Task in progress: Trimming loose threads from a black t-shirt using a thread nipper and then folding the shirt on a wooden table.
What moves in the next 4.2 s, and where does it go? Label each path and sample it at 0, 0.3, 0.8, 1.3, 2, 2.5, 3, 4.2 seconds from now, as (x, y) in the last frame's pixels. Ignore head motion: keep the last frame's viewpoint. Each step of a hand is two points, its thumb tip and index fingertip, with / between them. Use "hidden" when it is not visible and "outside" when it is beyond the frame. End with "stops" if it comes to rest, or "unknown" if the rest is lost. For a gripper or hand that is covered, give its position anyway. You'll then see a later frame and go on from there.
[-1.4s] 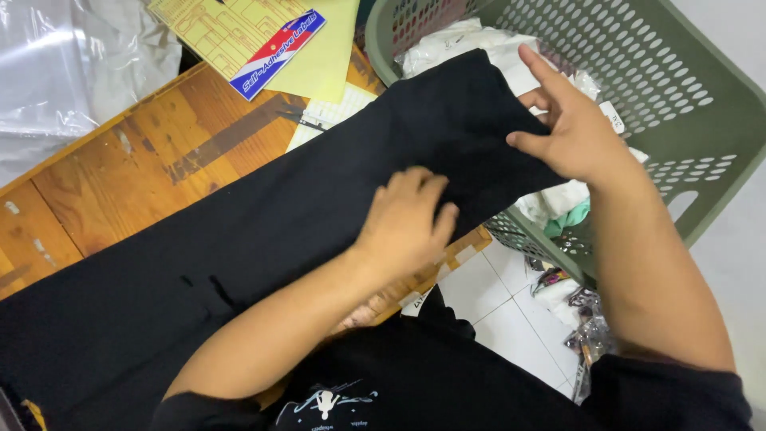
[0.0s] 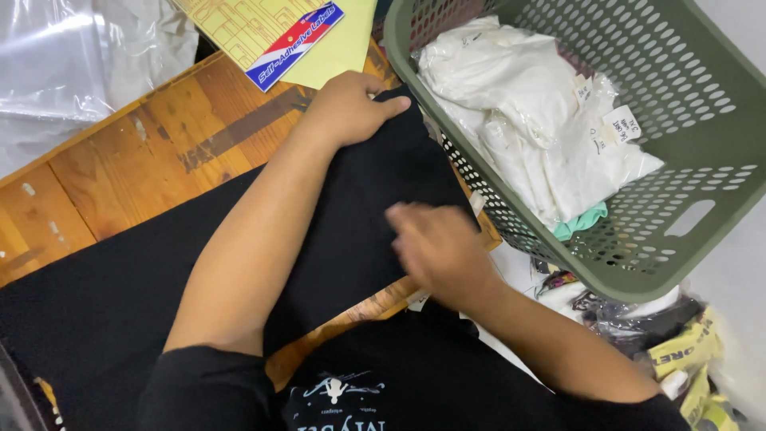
black t-shirt: (299, 257) (305, 255) (311, 241) (297, 255) (248, 262) (107, 362) (77, 390) (102, 357)
left hand: (404, 100)/(364, 109) (383, 94)/(383, 96) (401, 89)/(393, 87) (392, 89)/(401, 58) (429, 252)/(408, 203) (169, 261)/(180, 267) outside outside/(30, 425)
right hand: (407, 236)/(400, 207) (455, 208)/(458, 168) (469, 228)/(485, 237) (463, 239)/(483, 180) (422, 157)/(440, 150) (192, 291)/(158, 207) outside (13, 301)/(21, 295)

